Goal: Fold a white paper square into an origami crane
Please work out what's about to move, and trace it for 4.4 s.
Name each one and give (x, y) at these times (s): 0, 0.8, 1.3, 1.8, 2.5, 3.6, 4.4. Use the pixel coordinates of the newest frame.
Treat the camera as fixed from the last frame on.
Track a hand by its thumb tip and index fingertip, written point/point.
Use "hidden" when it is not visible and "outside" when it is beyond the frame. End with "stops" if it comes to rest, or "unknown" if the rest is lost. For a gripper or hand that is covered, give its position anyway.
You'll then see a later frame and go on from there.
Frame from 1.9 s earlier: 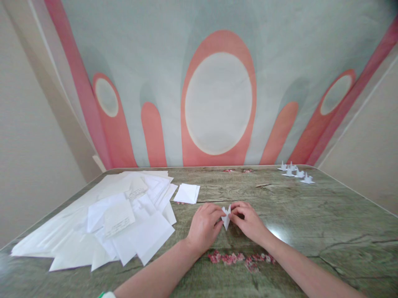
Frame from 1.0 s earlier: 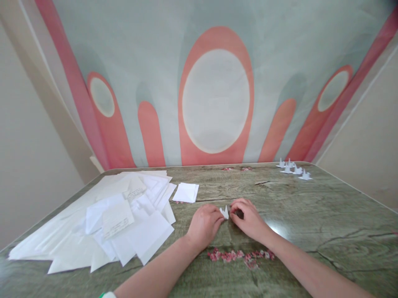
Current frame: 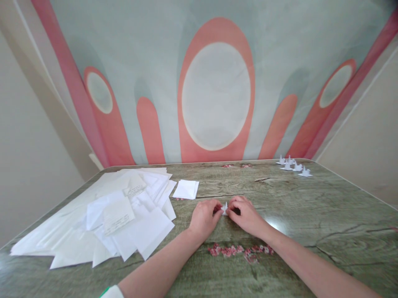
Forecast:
white origami crane: (225, 209) (225, 209) (225, 209) (224, 210) (223, 209) (221, 210) (229, 199)
left hand: (221, 212)/(222, 210) (223, 214)/(226, 215) (223, 214)/(226, 217) (220, 221)/(224, 215) (221, 223)/(223, 215) (216, 216)/(218, 208) (225, 201)/(227, 201)
right hand: (228, 211)/(229, 215) (228, 211)/(230, 215) (228, 212)/(231, 214) (230, 212)/(229, 213) (234, 222)/(226, 216) (226, 211)/(229, 214) (234, 200)/(234, 203)

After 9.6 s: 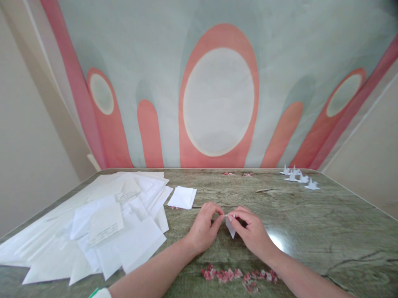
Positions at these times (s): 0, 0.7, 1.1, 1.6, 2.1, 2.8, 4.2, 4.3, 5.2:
white origami crane: (230, 224) (230, 224) (230, 224) (230, 222) (229, 221) (227, 220) (231, 220) (231, 219) (231, 215)
right hand: (231, 217)/(229, 226) (230, 218)/(227, 222) (230, 219)/(229, 224) (230, 217)/(229, 222) (230, 215)/(226, 218) (231, 214)/(227, 216) (231, 225)/(233, 223) stops

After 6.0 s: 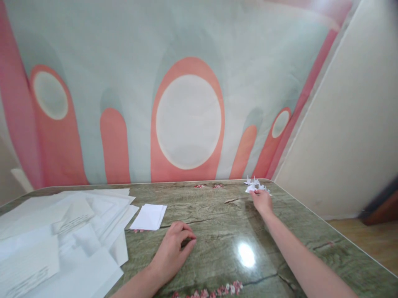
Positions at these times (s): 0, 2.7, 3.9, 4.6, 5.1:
white paper square: (149, 217) (147, 220) (201, 253) (198, 252) (198, 252)
left hand: (193, 241)/(197, 243) (223, 297)/(217, 297) (191, 256)/(195, 261) outside/(212, 265) outside/(209, 264)
right hand: (251, 192)/(252, 192) (166, 216)/(162, 216) (215, 251)/(213, 257) (212, 246)/(212, 254) (209, 245)/(206, 245)

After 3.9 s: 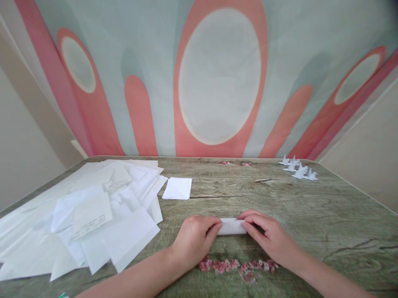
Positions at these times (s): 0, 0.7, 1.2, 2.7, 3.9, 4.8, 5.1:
left hand: (220, 226)/(224, 231) outside/(242, 238) (249, 297)/(239, 236) (224, 248)/(230, 237) (223, 247)/(229, 237) (221, 242)/(228, 234) (221, 242)/(227, 236)
right hand: (245, 226)/(242, 230) (242, 221)/(241, 228) (237, 219)/(234, 218) (235, 222)/(232, 224) (230, 228)/(224, 225) (233, 226)/(224, 222) (242, 220)/(231, 224)

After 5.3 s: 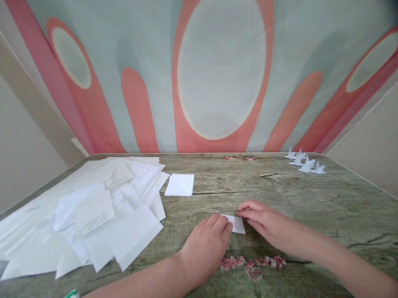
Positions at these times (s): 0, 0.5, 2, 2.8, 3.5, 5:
white paper square: (231, 223) (227, 212) (220, 211) stops
left hand: (224, 238)/(231, 232) (228, 233)/(226, 218) (227, 243)/(218, 216) (224, 251)/(211, 218) (220, 245)/(211, 217) (218, 239)/(210, 220)
right hand: (250, 220)/(236, 222) (250, 223)/(231, 216) (228, 232)/(223, 221) (226, 238)/(221, 220) (238, 226)/(233, 217) (240, 219)/(231, 218)

